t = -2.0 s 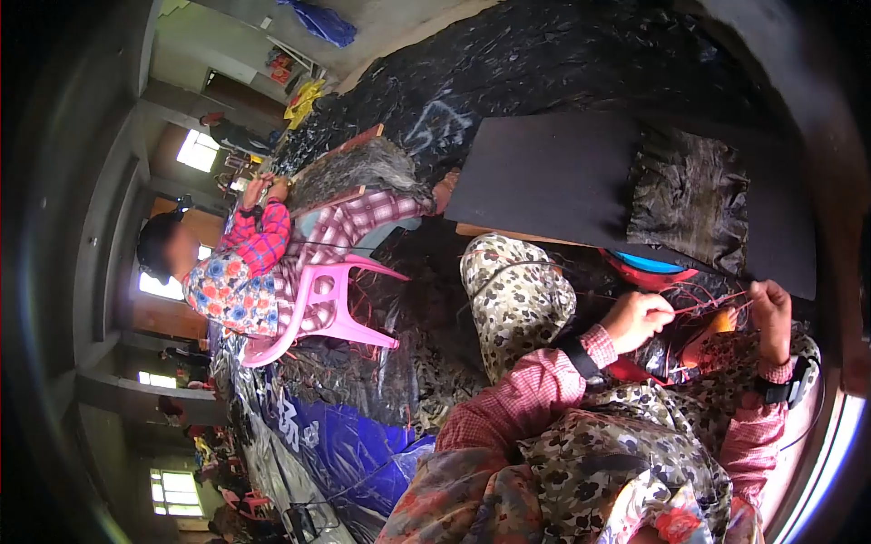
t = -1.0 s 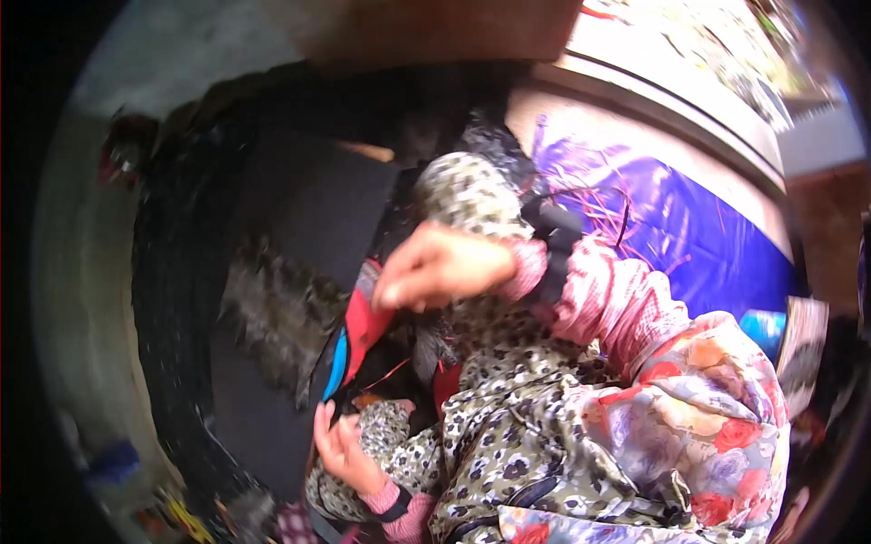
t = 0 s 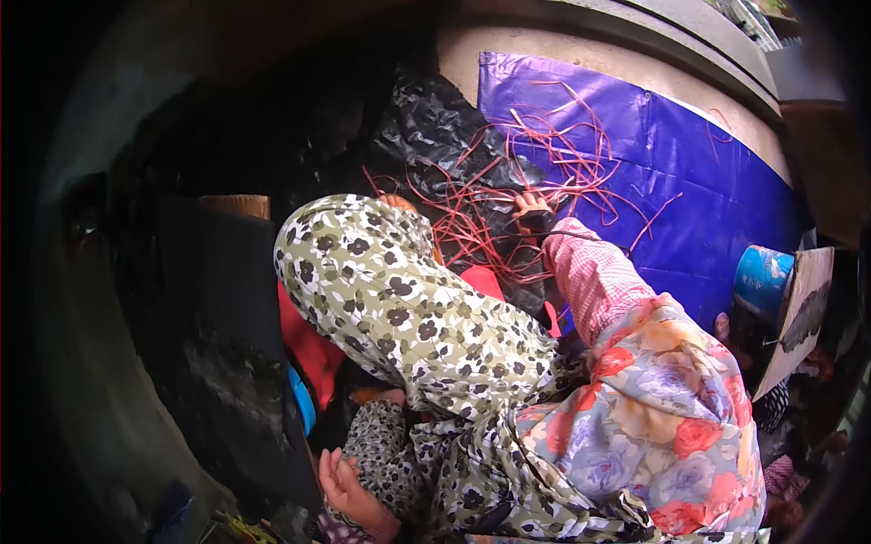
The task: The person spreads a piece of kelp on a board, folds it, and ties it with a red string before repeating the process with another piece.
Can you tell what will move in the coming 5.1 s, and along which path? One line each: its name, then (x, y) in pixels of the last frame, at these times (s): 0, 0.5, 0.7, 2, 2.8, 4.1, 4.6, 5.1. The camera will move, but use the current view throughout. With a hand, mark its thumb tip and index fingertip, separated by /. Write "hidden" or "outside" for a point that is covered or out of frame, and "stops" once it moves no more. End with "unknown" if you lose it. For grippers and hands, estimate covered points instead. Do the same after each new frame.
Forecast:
stack of dark folded kelp: (234, 381) (234, 381) (234, 381) (234, 381) (234, 381) (214, 333) hidden hidden
long red string: hidden (508, 141) (435, 104) (320, 495) (292, 443) hidden hidden hidden
left hand: (340, 465)/(324, 452) (342, 456)/(323, 440) (329, 462)/(311, 445) (284, 483)/(280, 474) (298, 458)/(288, 446) (260, 396)/(241, 385) unknown
right hand: (515, 221)/(514, 210) (554, 136)/(520, 130) (599, 99)/(494, 73) (288, 471)/(268, 446) (304, 451)/(317, 451) (289, 419)/(298, 405) unknown

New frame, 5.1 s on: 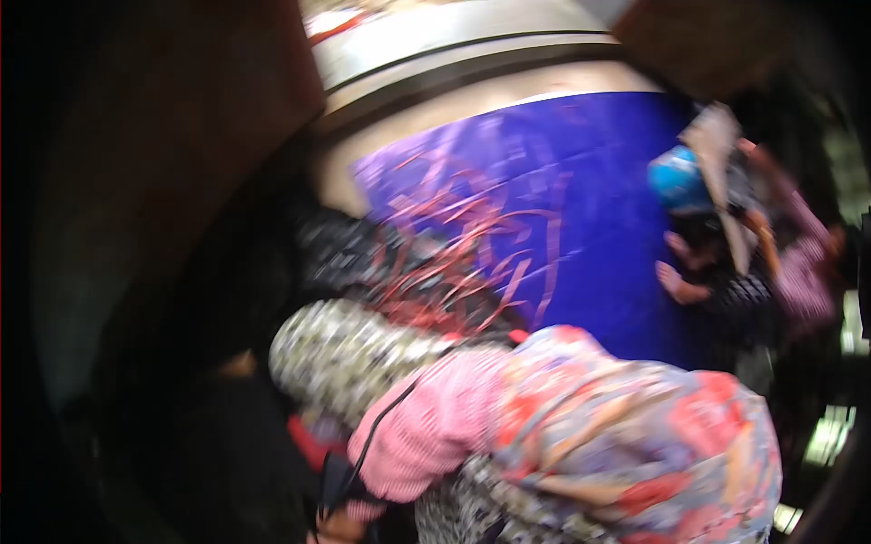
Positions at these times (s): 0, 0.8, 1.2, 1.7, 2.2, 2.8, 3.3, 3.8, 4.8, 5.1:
stack of dark folded kelp: hidden (262, 529) (261, 528) (266, 528) (266, 533) (281, 530) (278, 524) (280, 512) (286, 509) (283, 505)
long red string: hidden (345, 518) (330, 517) (319, 507) (266, 470) (322, 518) (320, 515) (353, 528) outside (264, 457)
left hand: (314, 537)/(308, 536) (314, 534)/(302, 535) (309, 535)/(295, 534) (301, 537)/(296, 537) (314, 529)/(308, 533) (346, 515)/(340, 522) (345, 517)/(339, 519) (322, 537)/(320, 530) (333, 495)/(298, 500) (315, 504)/(292, 501)
right hand: (349, 523)/(353, 518) (308, 517)/(318, 518) (293, 489)/(290, 482) (267, 470)/(248, 466) (302, 521)/(286, 529) (294, 514)/(279, 515) (292, 509)/(279, 511) (292, 499)/(280, 502) (258, 444)/(247, 444) (260, 444)/(254, 443)

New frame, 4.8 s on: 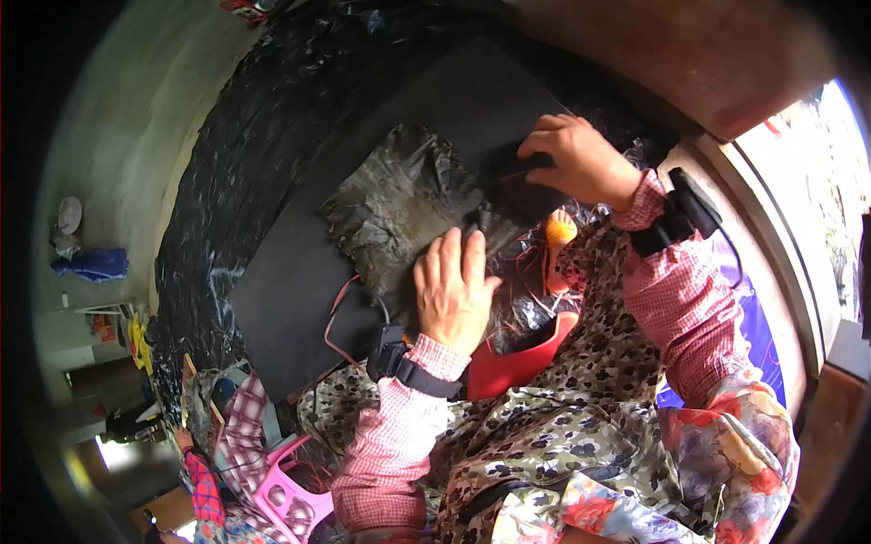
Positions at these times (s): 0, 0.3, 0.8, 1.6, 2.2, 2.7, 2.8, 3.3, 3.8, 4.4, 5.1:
stack of dark folded kelp: (411, 215) (421, 207) (399, 228) (366, 265) stops
long red string: (343, 292) (503, 179) (475, 148) (490, 147) (468, 131) (436, 162) (430, 169) (400, 203) (445, 140) (461, 120) (419, 189)
left hand: (487, 276)/(475, 234) (463, 256)/(463, 225) (459, 295)/(452, 267) (327, 265)/(332, 260) (317, 245)/(322, 241) (402, 197)/(413, 186) (408, 192)/(421, 186) (377, 206)/(385, 203) (328, 282)/(329, 276) (332, 285)/(332, 274) (322, 278)/(322, 267)
right hand: (534, 170)/(528, 155) (525, 171)/(521, 164) (488, 125)/(484, 116) (513, 100)/(505, 92) (475, 94)/(466, 84) (367, 208)/(354, 202) (367, 210)/(354, 205) (413, 182)/(405, 172) (404, 88)/(402, 92) (481, 20)/(469, 24) (346, 237)/(347, 232)

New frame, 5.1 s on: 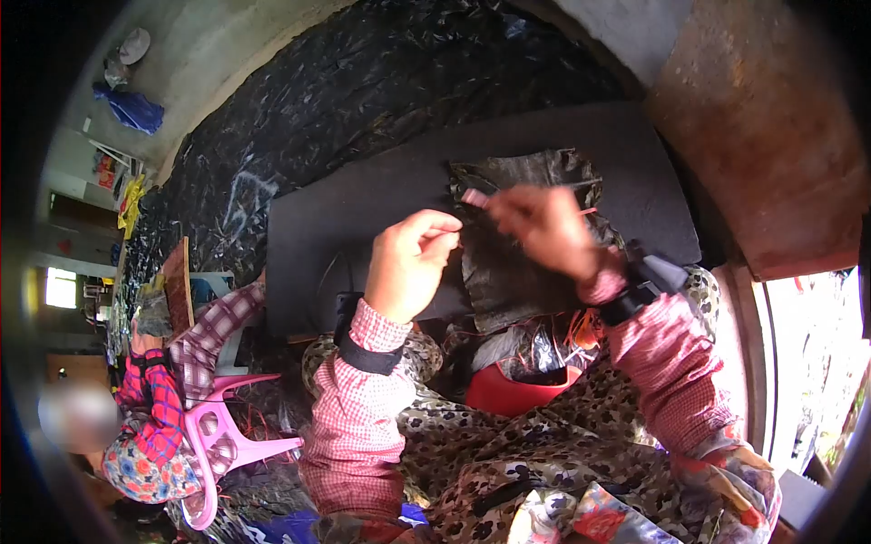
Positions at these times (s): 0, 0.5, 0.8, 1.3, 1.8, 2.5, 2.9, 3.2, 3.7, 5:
long red string: (585, 212) (530, 137) (565, 222) (574, 215) (572, 214) (573, 210) (576, 213) (573, 212) (499, 232) (475, 225)
left hand: (450, 237)/(454, 227) (444, 246)/(449, 235) (456, 235)/(460, 224) (468, 240)/(475, 229) (476, 252)/(473, 224) (467, 238)/(469, 234) (476, 243)/(473, 242) (467, 229)/(472, 229) (449, 240)/(444, 240) (467, 221)/(474, 216)
right hand: (497, 213)/(495, 209) (550, 158)/(539, 156) (469, 261)/(459, 253) (472, 224)/(473, 231) (475, 225)/(475, 228) (485, 238)/(478, 228) (487, 233)/(489, 227) (480, 229)/(487, 219) (514, 230)/(521, 220) (491, 235)/(489, 226)

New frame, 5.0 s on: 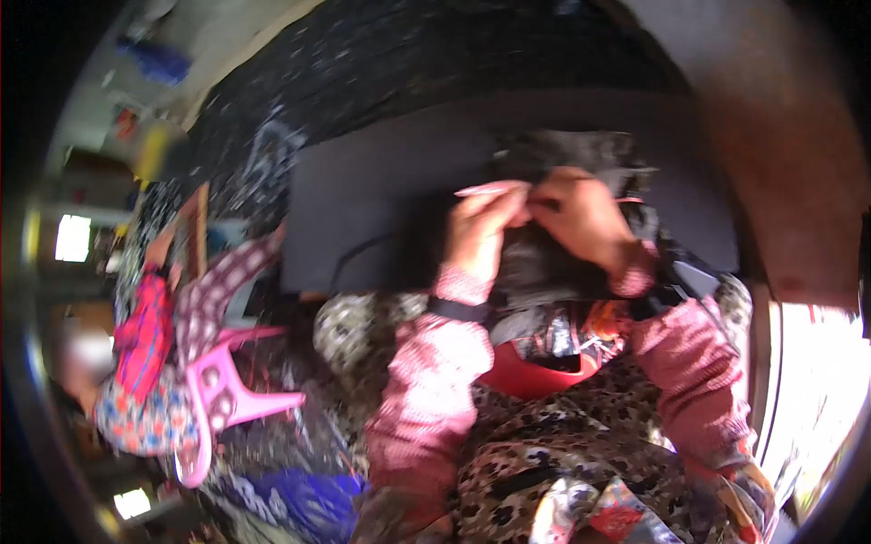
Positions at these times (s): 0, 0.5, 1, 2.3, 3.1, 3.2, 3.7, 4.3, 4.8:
stack of dark folded kelp: (558, 238) (558, 238) (558, 238) (558, 238) (558, 238) (558, 238) (558, 238) (575, 218) (571, 221)
long red string: (524, 199) (518, 199) (517, 201) (532, 204) (626, 207) (626, 206) (530, 212) (567, 216) (571, 211)
left hand: (517, 193)/(524, 189) (504, 199)/(510, 202) (497, 201)/(499, 198) (529, 230)/(533, 223) (526, 221)/(528, 220) (530, 221)/(534, 220) (524, 215)/(532, 215) (544, 272)/(525, 231) (526, 225)/(519, 226)
right hand: (540, 211)/(537, 202) (539, 215)/(536, 206) (534, 212)/(532, 206) (536, 213)/(531, 209) (547, 220)/(552, 214) (550, 215)/(554, 207) (554, 216)/(557, 208) (619, 248)/(624, 212) (701, 218)/(699, 213)

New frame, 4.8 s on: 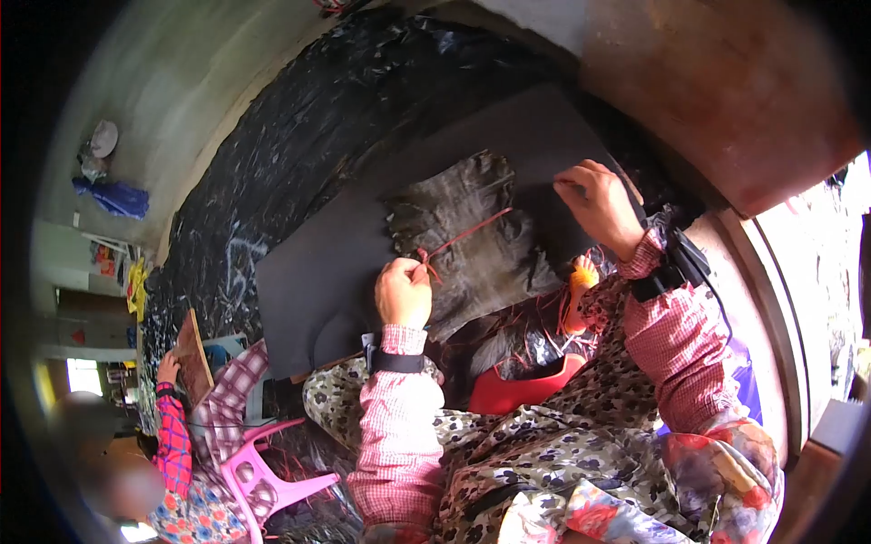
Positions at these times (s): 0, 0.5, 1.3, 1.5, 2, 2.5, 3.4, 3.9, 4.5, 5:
stack of dark folded kelp: (470, 245) (479, 235) (471, 226) (469, 219) (461, 218) (458, 224) (455, 236) stops
long red string: (456, 238) (465, 233) (479, 223) (479, 223) (479, 223) (479, 223) (450, 236) stops
left hand: (420, 266)/(415, 268) (427, 271)/(426, 262) (461, 268)/(450, 242) (460, 267)/(446, 235) (503, 234)/(490, 204) (473, 282)/(429, 247) (416, 241)/(412, 236) (401, 246)/(399, 247) (428, 280)/(412, 260) (403, 270)/(395, 254)
right hand: (562, 188)/(562, 184) (523, 198)/(530, 191) (492, 167)/(495, 154) (490, 150)/(493, 142) (472, 184)/(459, 172) (485, 230)/(475, 194) (506, 272)/(495, 248) stops

